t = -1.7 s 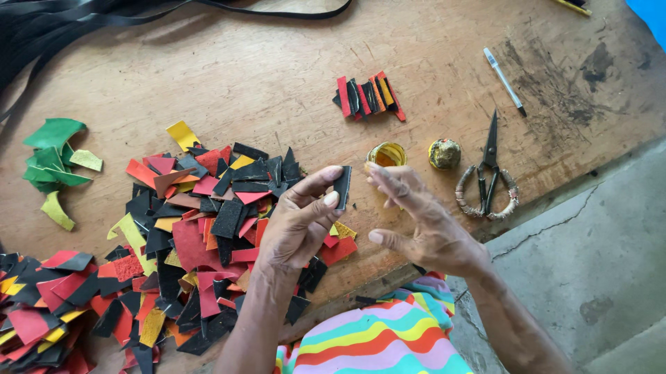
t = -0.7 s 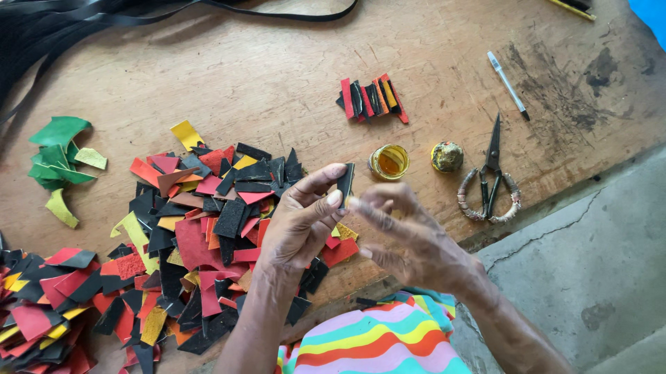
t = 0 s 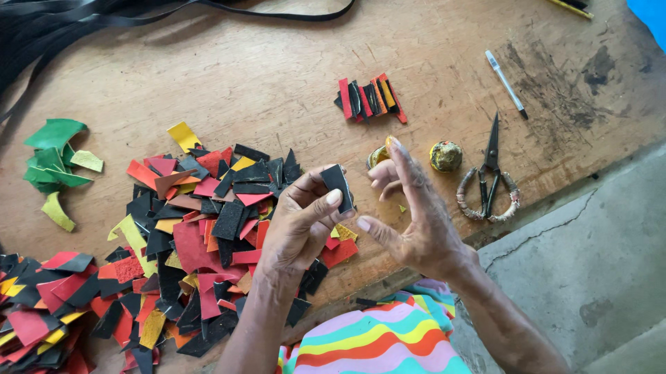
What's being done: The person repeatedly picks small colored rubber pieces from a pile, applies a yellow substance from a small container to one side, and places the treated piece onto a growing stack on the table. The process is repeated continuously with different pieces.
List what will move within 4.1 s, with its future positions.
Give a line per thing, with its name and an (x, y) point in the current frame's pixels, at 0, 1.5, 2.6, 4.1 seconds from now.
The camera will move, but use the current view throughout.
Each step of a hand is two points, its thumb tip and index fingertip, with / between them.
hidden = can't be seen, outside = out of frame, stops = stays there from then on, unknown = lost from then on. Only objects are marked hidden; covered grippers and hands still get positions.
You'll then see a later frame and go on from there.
black rectangular rubber piece: (337, 187) (337, 189) (344, 91) (354, 99)
left hand: (334, 195)/(335, 174) (333, 191)/(332, 169) (338, 104)/(346, 99) (357, 112)/(353, 58)
right hand: (361, 222)/(396, 141) (356, 228)/(353, 185) (433, 175)/(437, 135) (434, 175)/(442, 135)

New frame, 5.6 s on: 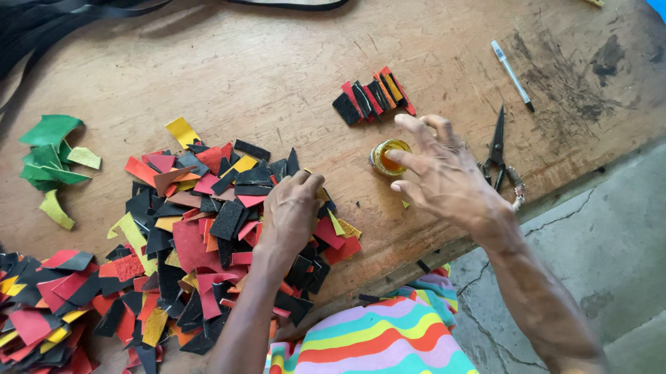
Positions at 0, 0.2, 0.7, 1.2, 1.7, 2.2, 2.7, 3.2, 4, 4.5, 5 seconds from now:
orange triangular rubber piece: (322, 193) (322, 193) (324, 188) (352, 198) (357, 202) (353, 196) (345, 184) (349, 189) (328, 183) (338, 189) (342, 191)
left hand: (317, 200)/(322, 180) (321, 208)/(318, 186) (320, 185)/(317, 175) (341, 206)/(345, 178) (346, 210)/(351, 177) (345, 203)/(348, 170) (336, 195)/(337, 162) (341, 200)/(341, 166) (329, 195)/(331, 162) (332, 198)/(334, 174) (332, 198)/(331, 170)
right hand: (393, 188)/(391, 158) (392, 188)/(391, 158) (402, 198)/(404, 169) (382, 259)/(383, 185) (376, 261)/(372, 190) (366, 255)/(366, 190) (370, 237)/(360, 204) (372, 219)/(356, 195) (411, 199)/(402, 173) (418, 173)/(402, 167) (387, 215)/(378, 179)

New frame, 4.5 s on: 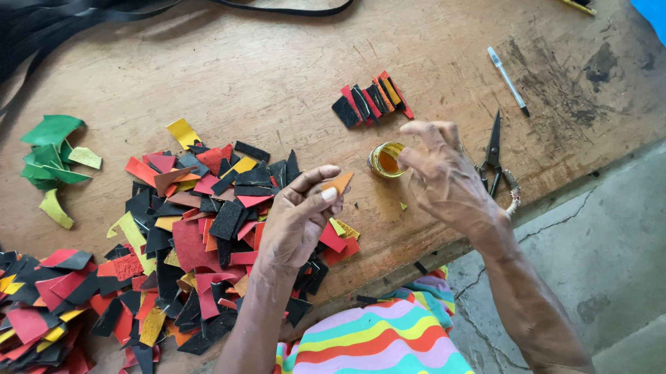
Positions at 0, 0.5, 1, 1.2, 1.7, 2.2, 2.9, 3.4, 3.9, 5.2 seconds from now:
orange triangular rubber piece: (337, 185) (341, 186) (341, 190) (341, 192) (339, 183) (338, 170) (348, 105) (349, 105) (340, 108) (340, 108)
left hand: (332, 194)/(334, 171) (331, 194)/(331, 167) (333, 199)/(335, 172) (335, 200)/(337, 170) (335, 190)/(334, 165) (338, 175)/(334, 168) (348, 104)/(350, 98) (349, 104)/(350, 96) (305, 140)/(303, 145) (322, 202)/(319, 194)
right hand: (417, 172)/(401, 166) (386, 212)/(377, 175) (370, 238)/(348, 209) (368, 222)/(352, 187) (374, 246)/(347, 238) (421, 154)/(427, 114) (437, 186)/(439, 154) (438, 188)/(441, 153) (420, 202)/(440, 142) (395, 189)/(384, 165)

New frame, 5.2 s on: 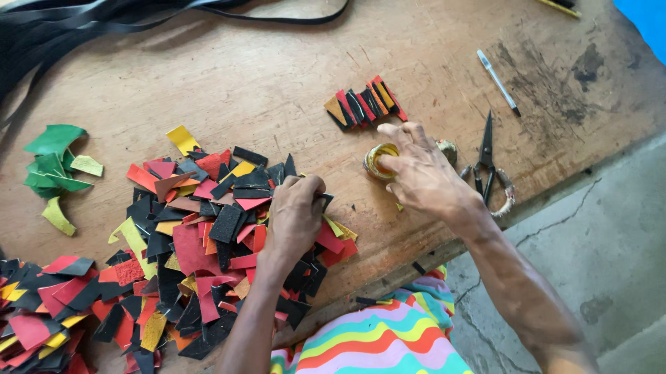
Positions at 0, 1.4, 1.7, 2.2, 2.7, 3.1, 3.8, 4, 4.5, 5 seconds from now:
dark triangular rubber piece: (326, 201) (345, 195) (342, 192) (335, 183) (330, 186) (334, 183) (342, 190) (342, 192) (337, 184) (339, 190)
left hand: (321, 199)/(319, 191) (337, 201)/(339, 178) (334, 199)/(336, 173) (331, 195)/(330, 161) (332, 192)/(326, 179) (335, 194)/(326, 172) (335, 205)/(330, 182) (335, 207)/(332, 184) (330, 201)/(327, 179) (340, 208)/(340, 191)
right hand: (394, 186)/(383, 163) (371, 239)/(363, 190) (369, 234)/(356, 199) (400, 206)/(383, 190) (415, 181)/(397, 170) (386, 211)/(375, 173) (371, 247)/(353, 202) (367, 241)/(357, 189) (366, 250)/(342, 239) (380, 165)/(361, 131)

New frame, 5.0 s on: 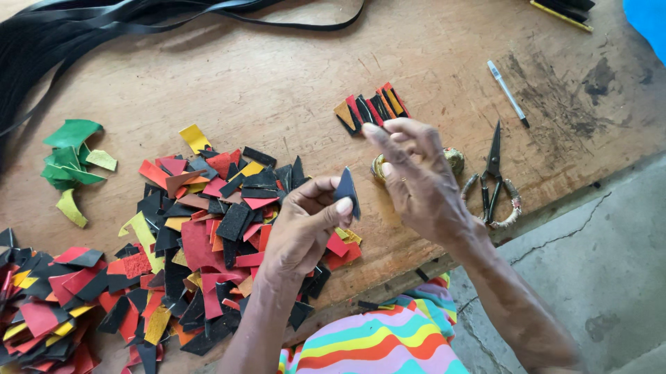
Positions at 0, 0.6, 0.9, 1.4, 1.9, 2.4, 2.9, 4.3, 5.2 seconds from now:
dark triangular rubber piece: (347, 191) (348, 166) (344, 114) (349, 114) (344, 115) stops
left hand: (347, 207)/(347, 191) (337, 169)/(338, 154) (341, 121)/(330, 99) (341, 117)/(345, 106) (337, 116)/(341, 104) (287, 151)/(296, 130) (294, 188)/(286, 182) (340, 199)/(344, 175) (340, 199)/(341, 171)
right hand: (388, 167)/(370, 133) (425, 213)/(428, 179) (432, 221)/(436, 187) (436, 219)/(449, 178) (433, 221)/(443, 180) (419, 218)/(415, 170) (390, 198)/(389, 170) (372, 254)/(371, 175) (369, 251)/(358, 215)

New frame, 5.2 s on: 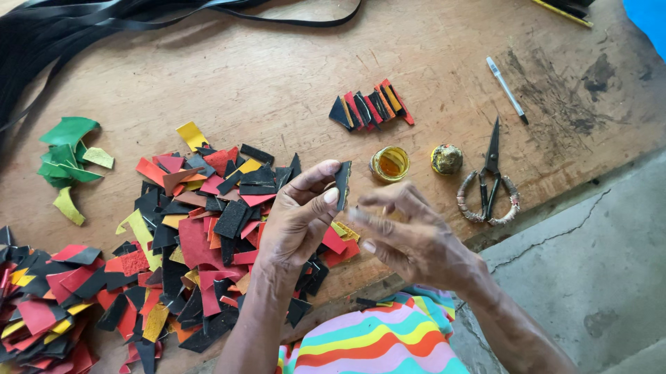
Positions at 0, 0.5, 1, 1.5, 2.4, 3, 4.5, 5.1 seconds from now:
narrow black rubber piece: (341, 184) (334, 181) (327, 187) (334, 185) (339, 193) (339, 190) (335, 186) (323, 127)
left hand: (333, 194)/(334, 166) (328, 191)/(321, 158) (324, 194)/(321, 177) (330, 191)/(323, 170) (332, 200)/(331, 175) (330, 199)/(331, 176) (327, 196)/(328, 171) (316, 139)/(321, 125)
right hand: (363, 246)/(349, 209) (374, 242)/(362, 209) (393, 196)/(399, 175) (373, 236)/(369, 174) (358, 251)/(350, 180) (353, 243)/(348, 189) (359, 229)/(339, 203) (406, 229)/(401, 197)

